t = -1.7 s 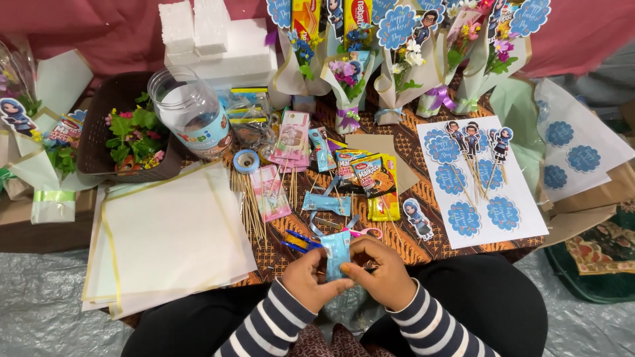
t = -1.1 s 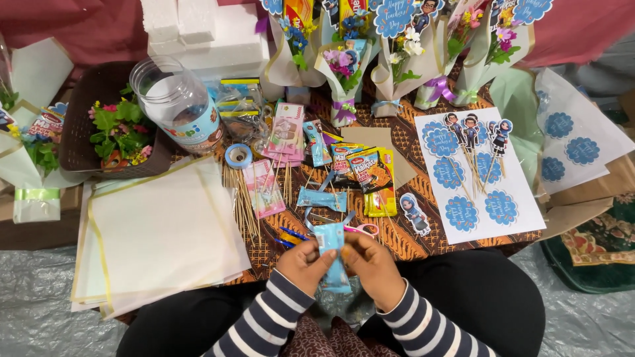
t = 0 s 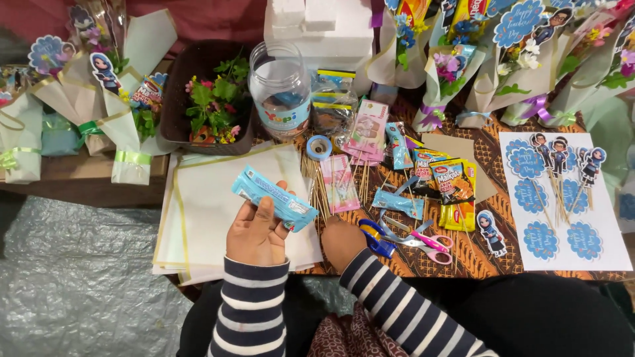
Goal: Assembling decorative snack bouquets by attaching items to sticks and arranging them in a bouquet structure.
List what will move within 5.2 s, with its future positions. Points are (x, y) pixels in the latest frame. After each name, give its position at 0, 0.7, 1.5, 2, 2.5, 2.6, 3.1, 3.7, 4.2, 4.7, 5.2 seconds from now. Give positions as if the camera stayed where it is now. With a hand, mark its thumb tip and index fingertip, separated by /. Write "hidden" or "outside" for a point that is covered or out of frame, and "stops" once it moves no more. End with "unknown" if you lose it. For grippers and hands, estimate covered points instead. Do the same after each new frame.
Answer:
light blue snack packet: (274, 198) (338, 216) (353, 227) (361, 233) (362, 239) (367, 239) (374, 243) (382, 249) (386, 253) (402, 271) (379, 245)
wooden skewer: hidden (370, 274) (461, 356) (456, 340) (395, 290) (384, 281) (389, 277) (401, 298) (400, 304) (404, 322) (390, 291)
left hand: (265, 197)/(264, 187) (337, 224)/(331, 206) (349, 224)/(349, 213) (361, 238)/(361, 225) (364, 249)/(361, 228) (367, 251)/(366, 230) (376, 254)/(374, 236) (388, 261)/(387, 243) (393, 264)/(390, 239) (413, 273)/(408, 265) (382, 249)/(378, 239)
right hand: (327, 227)/(334, 233) (388, 305)/(387, 302) (463, 356)/(476, 346) (469, 321)/(476, 315) unknown

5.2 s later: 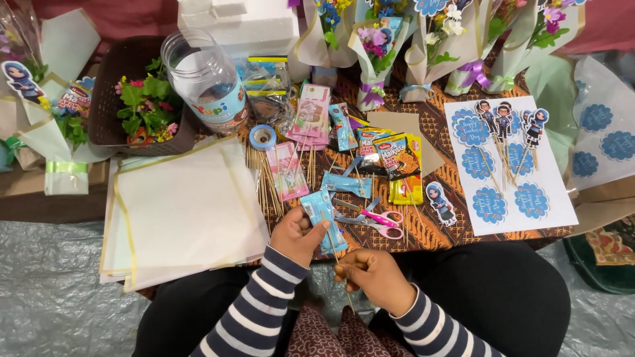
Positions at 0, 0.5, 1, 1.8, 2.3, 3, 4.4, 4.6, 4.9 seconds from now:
light blue snack packet: (323, 222) (278, 189) (321, 198) (329, 199) (330, 197) (358, 231) (340, 221) stops
wooden skewer: (339, 266) (310, 234) (345, 247) (349, 247) (351, 246) (355, 279) (362, 263) (362, 263) (362, 270)
left hand: (326, 226)/(323, 217) (281, 190)/(273, 174) (323, 185)/(309, 181) (330, 193)/(323, 176) (332, 190)/(325, 173) (360, 234)/(352, 198) (345, 231)/(341, 212) stops
right hand: (341, 270)/(336, 271) (369, 233)/(362, 233) (338, 231)/(337, 231) (356, 243)/(353, 245) (351, 241)/(351, 243) (361, 224)/(377, 171) (351, 240)/(357, 209) (349, 242)/(357, 209) (348, 245)/(357, 210)

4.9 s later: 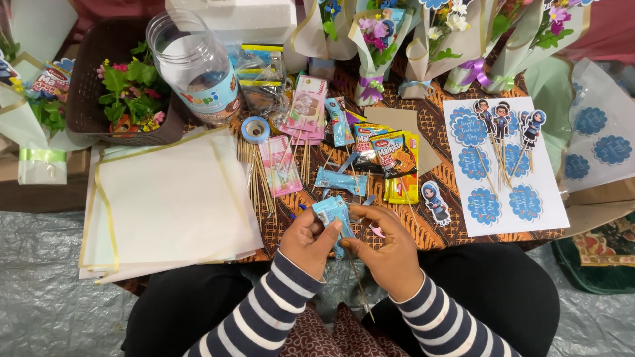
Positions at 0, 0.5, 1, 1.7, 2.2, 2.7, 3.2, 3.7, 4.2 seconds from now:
light blue snack packet: (335, 224) (337, 224) (353, 243) (346, 235) (340, 222) stops
wooden skewer: (355, 273) (351, 270) (354, 291) (353, 284) (351, 267) stops
left hand: (338, 227)/(338, 217) (343, 240)/(339, 218) (350, 251)/(340, 216) (349, 252)/(338, 216) (344, 242)/(323, 209) (343, 242)/(321, 208) (342, 243)/(326, 210) stops
right hand: (341, 247)/(352, 211) (346, 243)/(355, 209) (357, 241)/(372, 185) (377, 228)/(376, 207) (354, 243)/(348, 239) (350, 244)/(345, 242) (351, 241)/(346, 241) (351, 239)/(348, 244) (349, 240)/(348, 246)

